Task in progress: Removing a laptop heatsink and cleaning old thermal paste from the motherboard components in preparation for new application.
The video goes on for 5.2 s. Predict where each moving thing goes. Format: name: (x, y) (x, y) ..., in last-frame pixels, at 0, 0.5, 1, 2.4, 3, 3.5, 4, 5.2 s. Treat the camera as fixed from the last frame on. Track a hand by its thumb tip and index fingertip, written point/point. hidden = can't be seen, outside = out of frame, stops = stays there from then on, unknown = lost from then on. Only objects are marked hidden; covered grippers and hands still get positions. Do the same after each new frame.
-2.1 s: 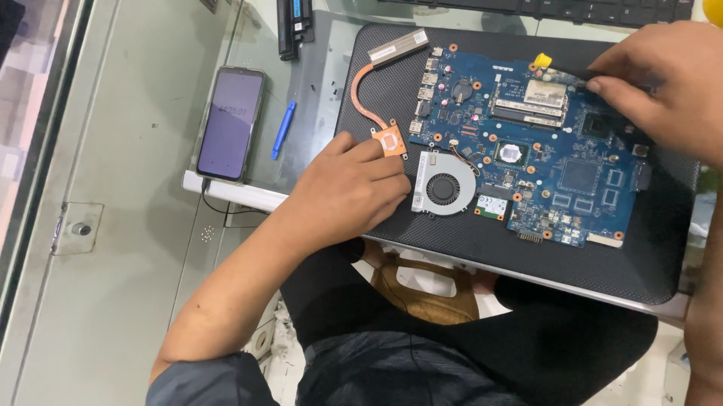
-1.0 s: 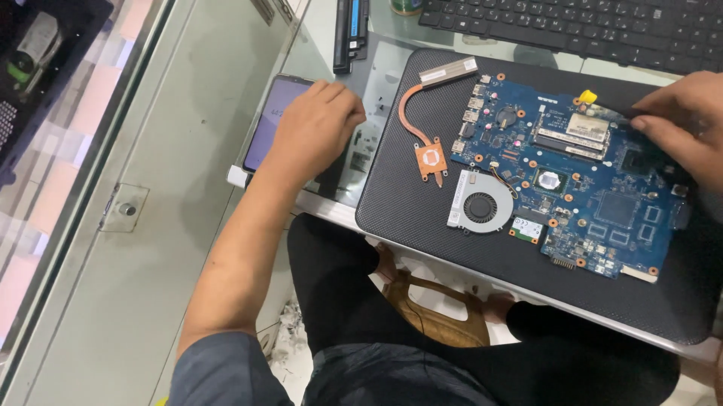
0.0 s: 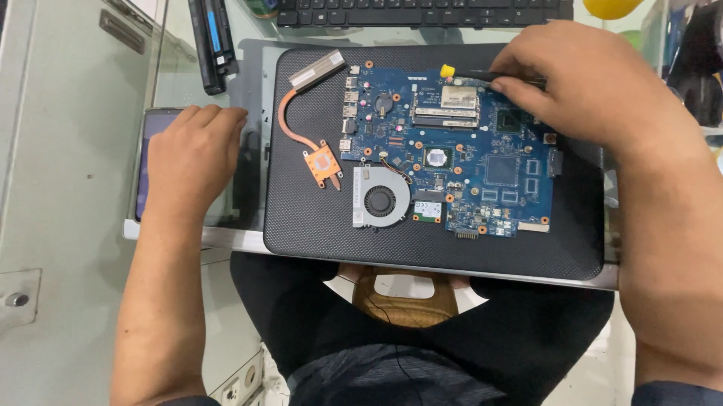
black screwdriver with yellow cap: (482, 76) (494, 91) (492, 99) (416, 149) (327, 131) (336, 134) (347, 113) (328, 234)
silver laptop cooling fan: (381, 198) (381, 198) (375, 208) hidden (362, 209) (362, 209) (362, 209) (362, 222)
left hand: (235, 117)/(238, 120) (310, 150)/(311, 140) (372, 235)/(366, 213) (444, 145)/(449, 76) (353, 121)/(360, 148) (359, 128)/(364, 149) (373, 111)/(373, 145) (377, 246)/(347, 208)
right hand: (504, 83)/(502, 73) (503, 103)/(509, 81) (502, 105)/(506, 88) (436, 160)/(435, 138) (409, 164)/(396, 158) (404, 160)/(389, 155) (408, 164)/(392, 159) (416, 161)/(395, 147)

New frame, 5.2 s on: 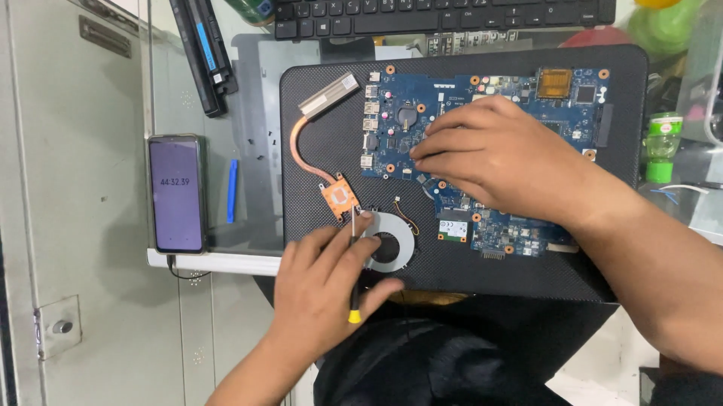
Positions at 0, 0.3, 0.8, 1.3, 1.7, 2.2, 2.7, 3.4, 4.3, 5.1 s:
black screwdriver with yellow cap: (355, 271) (366, 249) (294, 257) (230, 235) (214, 246) (303, 207) (295, 200) (406, 271) (414, 272) (412, 262)
silver laptop cooling fan: (385, 244) (385, 244) (336, 243) (260, 233) (255, 231) stops
copper heatsink with heat pipe: (295, 156) (295, 156) (295, 156) (295, 156) (295, 156) (280, 137) (271, 129) (273, 142) stops
left hand: (405, 279)/(372, 242) (411, 273)/(377, 228) (350, 289)/(311, 229) (260, 267)/(241, 221) (249, 243)/(233, 222) (323, 210)/(317, 184) (316, 194)/(308, 172) (432, 273)/(433, 252) (440, 278)/(436, 253) (429, 253)/(443, 245)
right hand: (439, 181)/(417, 167) (437, 180)/(417, 169) (437, 179)/(415, 171) (435, 177)/(412, 167) (515, 131)/(487, 121) (605, 78)/(585, 55) (574, 86)/(558, 58) (589, 79)/(543, 46) (556, 88)/(566, 65) (545, 84)/(557, 67)

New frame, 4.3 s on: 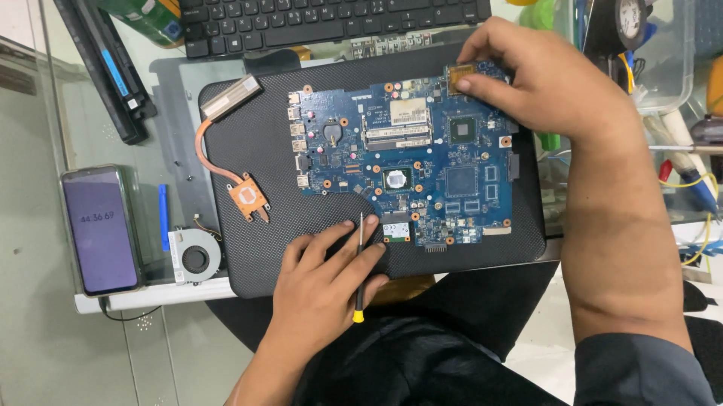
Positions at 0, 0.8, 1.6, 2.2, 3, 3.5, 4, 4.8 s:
black screwdriver with yellow cap: (360, 271) (352, 260) (402, 215) (409, 222) (181, 195) (169, 200) (142, 252) (358, 270)
left hand: (386, 272)/(378, 249) (368, 249)/(380, 239) (403, 169)/(418, 175) (413, 181)/(422, 181) (162, 183)/(170, 186) (153, 182)/(155, 173) (168, 253)/(155, 236) (388, 267)/(390, 236)
right hand: (461, 84)/(466, 63) (451, 81)/(459, 66) (453, 79)/(461, 70) (455, 75)/(459, 71) (496, 54)/(490, 40) unknown

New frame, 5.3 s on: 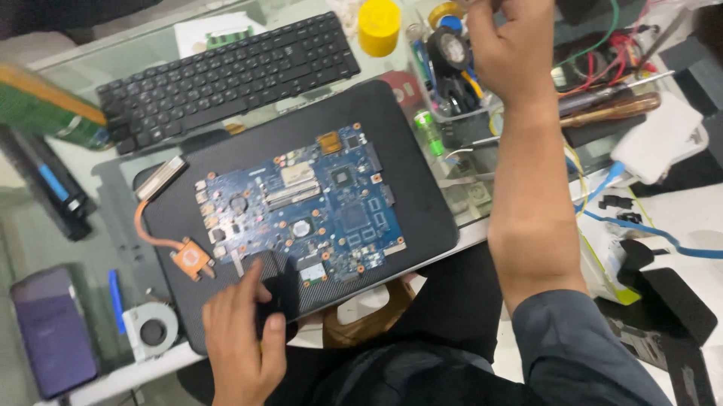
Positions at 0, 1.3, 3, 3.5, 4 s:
left hand: (274, 315)/(258, 264) (234, 364)/(194, 328) (182, 379)/(193, 314) (188, 388)/(198, 316) (183, 358)/(174, 336)
right hand: outside/(485, 9) (451, 138)/(450, 122) unknown

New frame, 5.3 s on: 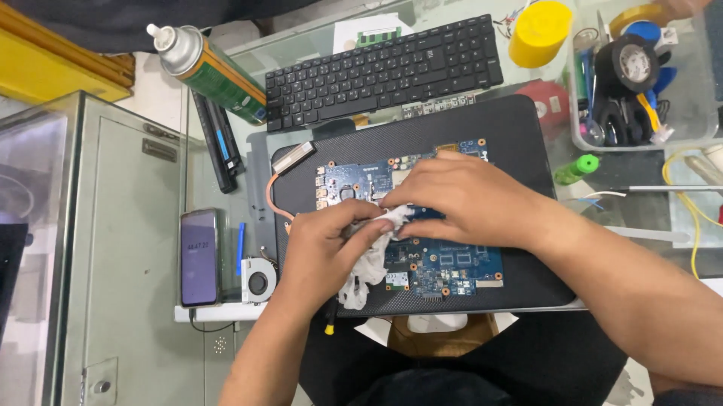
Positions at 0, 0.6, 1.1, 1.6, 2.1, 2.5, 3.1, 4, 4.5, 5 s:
crumpled white tissue: (373, 250) (386, 239) (402, 237) (395, 228) (417, 231) (410, 235) (393, 230) (351, 234) (370, 219) (397, 217)
left hand: (383, 224)/(379, 219) (373, 217)/(376, 220) (381, 215)/(383, 209) (348, 214)/(354, 199) (404, 225)/(398, 217) (369, 216)/(377, 208) (364, 214)/(360, 205) (344, 216)/(350, 200) (353, 221)/(363, 212) (391, 228)/(401, 225)
right hand: (402, 235)/(385, 206) (407, 211)/(395, 207) (405, 221)/(394, 200) (425, 196)/(397, 190) (419, 207)/(413, 205) (428, 203)/(402, 202) (410, 209)/(390, 204) (418, 199)/(402, 178) (430, 249)/(390, 196) (432, 252)/(393, 190)

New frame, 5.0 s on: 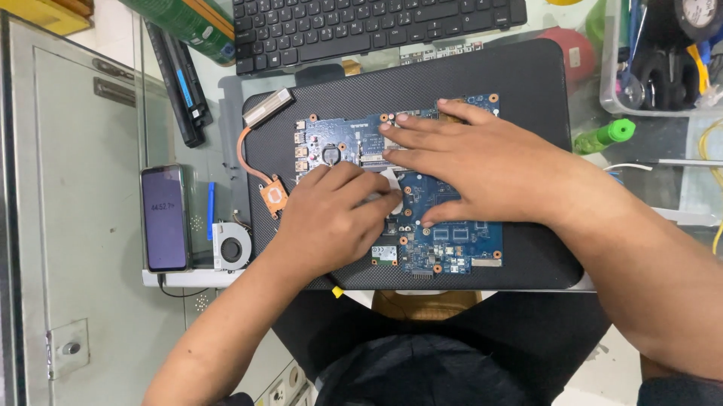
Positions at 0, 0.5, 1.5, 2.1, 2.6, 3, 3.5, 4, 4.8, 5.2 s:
crumpled white tissue: (391, 186) (383, 189) (296, 212) (334, 216) (374, 211) (378, 217) (318, 216) (399, 213) (399, 219) (387, 219)
left hand: (383, 198)/(395, 195) (380, 198)/(386, 198) (292, 191)/(298, 174) (333, 213)/(340, 196) (362, 220)/(373, 202) (362, 223)/(375, 212) (315, 192)/(323, 179) (389, 217)/(398, 203) (389, 219)/(400, 209) (378, 221)/(387, 209)

